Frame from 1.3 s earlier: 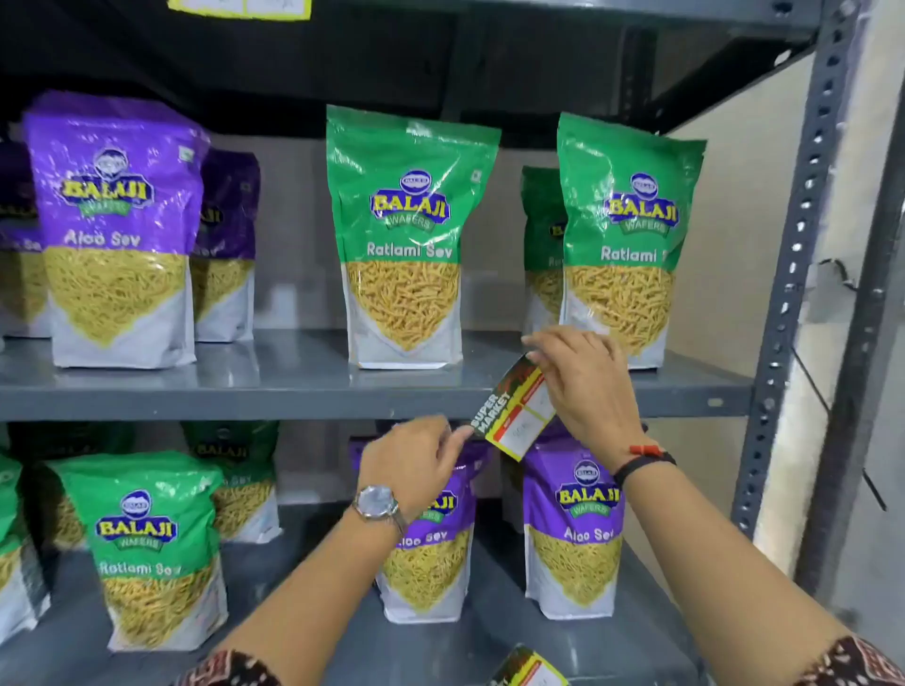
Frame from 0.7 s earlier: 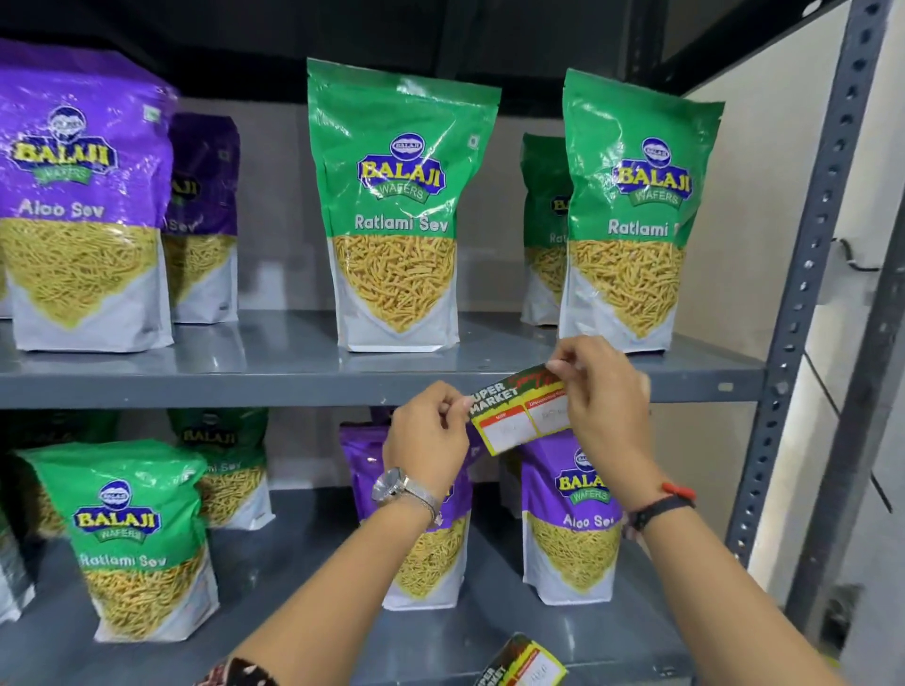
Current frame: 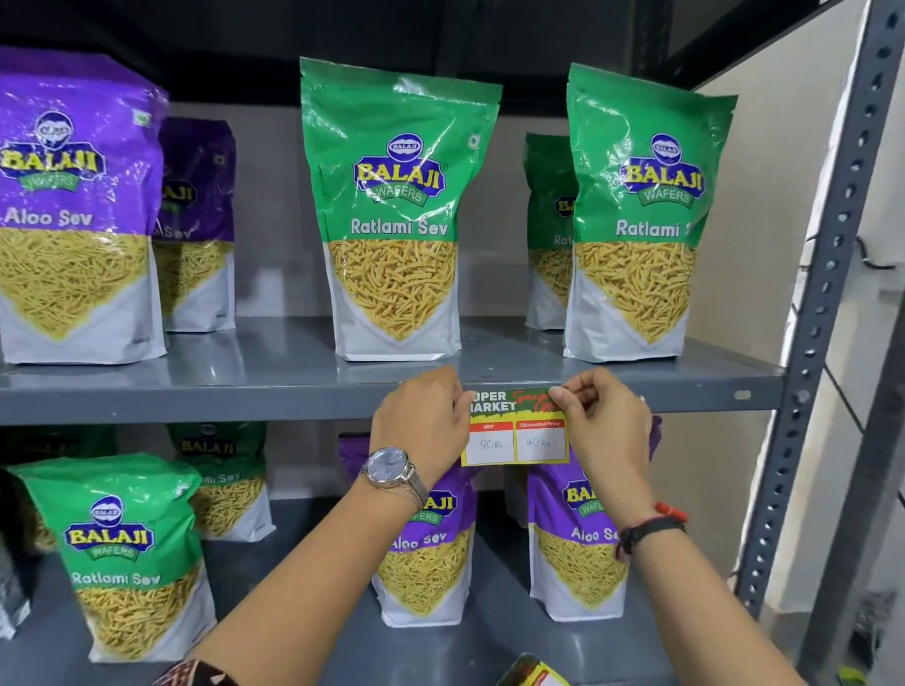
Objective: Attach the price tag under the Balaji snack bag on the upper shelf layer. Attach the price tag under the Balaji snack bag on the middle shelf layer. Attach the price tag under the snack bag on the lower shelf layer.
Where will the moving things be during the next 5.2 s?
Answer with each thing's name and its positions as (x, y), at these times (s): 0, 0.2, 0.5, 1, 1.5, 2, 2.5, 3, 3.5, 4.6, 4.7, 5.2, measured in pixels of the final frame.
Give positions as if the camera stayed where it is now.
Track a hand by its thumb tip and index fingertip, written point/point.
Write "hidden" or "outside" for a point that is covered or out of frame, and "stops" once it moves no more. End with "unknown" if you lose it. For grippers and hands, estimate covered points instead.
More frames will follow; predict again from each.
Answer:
yellow and green price tag: (515, 426) (513, 427) (512, 424) (518, 400) (518, 400) (518, 400) (518, 400) (518, 400) hidden hidden hidden hidden
yellow and green price tag: (533, 675) (533, 675) (533, 675) outside outside outside outside outside outside hidden hidden hidden
left hand: (470, 380)/(455, 395) (467, 408)/(448, 378) (472, 379)/(464, 367) (463, 621)/(465, 589) outside outside outside outside outside outside outside outside
right hand: (551, 384)/(562, 397) (553, 389)/(568, 362) (551, 377)/(556, 361) (521, 660)/(515, 632) outside outside outside outside/(553, 682) (345, 685)/(339, 660) outside outside outside

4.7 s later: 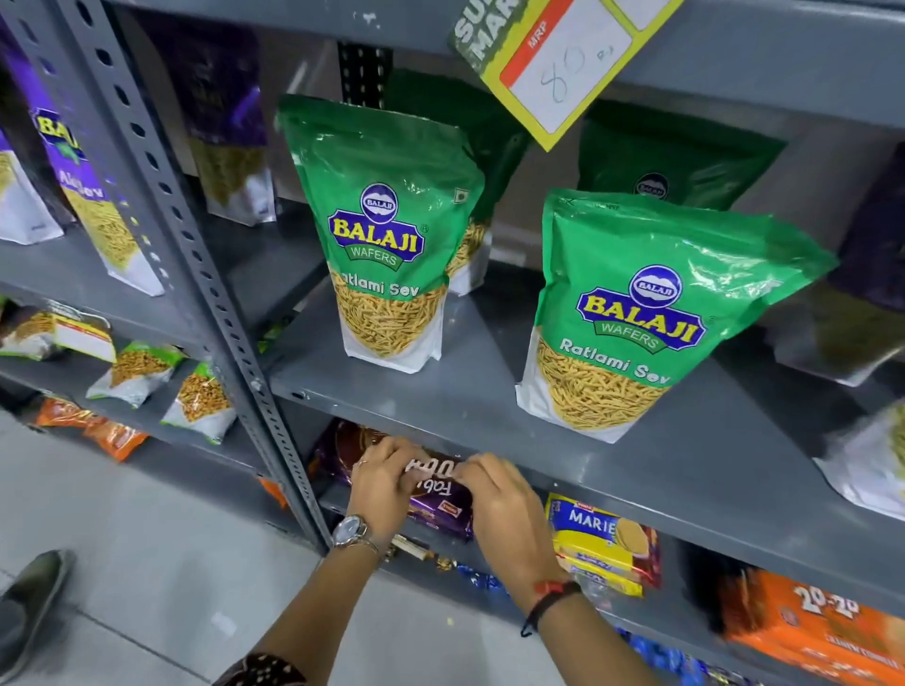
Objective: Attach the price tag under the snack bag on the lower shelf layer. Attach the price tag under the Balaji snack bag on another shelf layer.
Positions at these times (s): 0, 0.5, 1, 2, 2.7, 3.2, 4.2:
yellow and green price tag: (436, 455) (448, 480) (451, 469) (450, 466) (428, 497) (428, 497) hidden
yellow and green price tag: (561, 45) (561, 45) (561, 45) (561, 45) (555, 26) (558, 55) (523, 94)
left hand: (425, 468)/(429, 459) (409, 449)/(421, 430) (412, 444)/(419, 446) (406, 448)/(418, 423) (482, 91)/(491, 128) (476, 16)/(477, 93) outside
right hand: (464, 507)/(450, 482) (496, 457)/(492, 463) (486, 452)/(494, 458) (489, 483)/(492, 450) outside outside outside/(656, 8)

